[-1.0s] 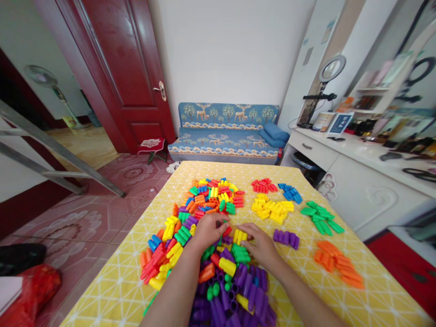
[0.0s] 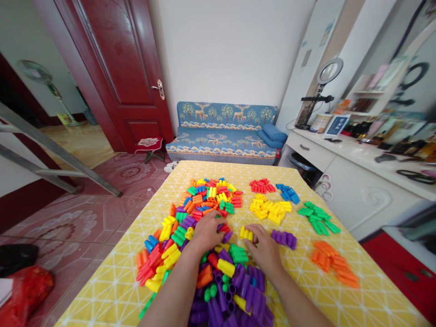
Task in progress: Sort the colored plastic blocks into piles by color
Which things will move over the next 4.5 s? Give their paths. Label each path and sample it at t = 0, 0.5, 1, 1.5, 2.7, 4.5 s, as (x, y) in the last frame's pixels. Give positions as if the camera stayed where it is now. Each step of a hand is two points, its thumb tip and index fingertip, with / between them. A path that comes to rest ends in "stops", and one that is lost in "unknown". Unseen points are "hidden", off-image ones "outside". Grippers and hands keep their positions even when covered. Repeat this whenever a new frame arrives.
yellow plastic block: (247, 234) (288, 217) stops
right hand: (247, 239)/(245, 229) (285, 220)/(289, 216) (292, 221)/(290, 219) (244, 232)/(240, 229) (238, 237)/(237, 221) unknown

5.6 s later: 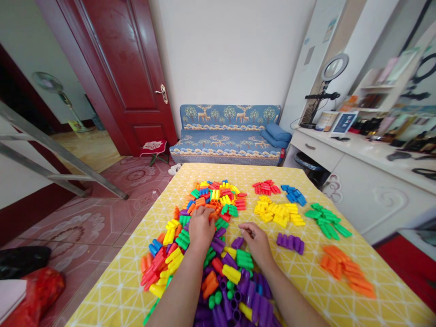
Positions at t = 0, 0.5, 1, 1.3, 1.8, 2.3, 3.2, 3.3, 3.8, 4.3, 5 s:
orange plastic block: (213, 214) (231, 218) (236, 227) (237, 228) (259, 208) (279, 196) (278, 192) stops
left hand: (211, 218)/(215, 211) (230, 222)/(227, 213) (237, 232)/(234, 222) (235, 228)/(235, 221) (227, 222)/(231, 222) (228, 222)/(231, 222) (227, 222)/(231, 222) (225, 219)/(228, 220) (211, 212)/(215, 208) (219, 222)/(225, 211) (220, 224)/(224, 217)
right hand: (243, 230)/(239, 228) (240, 229)/(239, 221) (235, 235)/(235, 220) (236, 235)/(235, 222) (258, 210)/(262, 206) (281, 199)/(282, 196) (284, 197)/(281, 196) (285, 194)/(281, 192) (259, 196)/(256, 193) (278, 197)/(276, 194) (234, 228)/(231, 222)

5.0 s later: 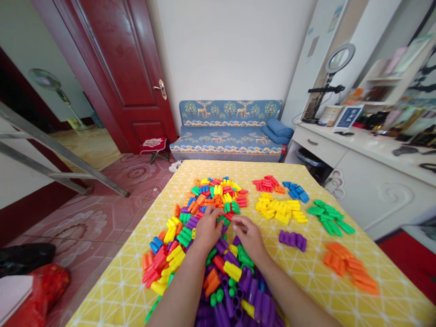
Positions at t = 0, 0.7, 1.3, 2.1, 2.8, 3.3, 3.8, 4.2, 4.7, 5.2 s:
orange plastic block: (279, 189) (279, 189) (279, 184) (280, 185) (323, 248) stops
orange plastic block: hidden hidden hidden hidden hidden hidden (234, 220) (235, 227) (279, 222) (342, 251)
left hand: (221, 222)/(225, 214) (219, 219)/(223, 211) (221, 222)/(226, 212) (221, 221)/(226, 213) (222, 221)/(226, 213) (222, 222)/(226, 213) (229, 221)/(229, 215) (232, 226)/(235, 223) stops
right hand: (235, 225)/(232, 220) (237, 226)/(233, 224) (277, 188)/(274, 185) (280, 190)/(282, 183) (322, 250)/(314, 239) (256, 235)/(251, 227) (235, 227)/(235, 213) (237, 224)/(234, 219) (283, 219)/(283, 214) (350, 248)/(346, 246)

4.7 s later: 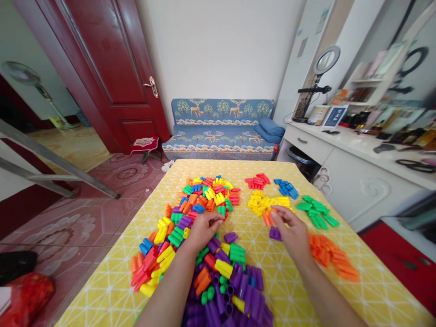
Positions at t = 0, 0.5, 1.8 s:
orange plastic block: (268, 218) (326, 243) (320, 241)
left hand: (222, 222)/(225, 221) (222, 222)/(224, 221) (219, 223)/(223, 209)
right hand: (272, 215)/(272, 210) (334, 240)/(330, 238) (228, 218)/(225, 204)

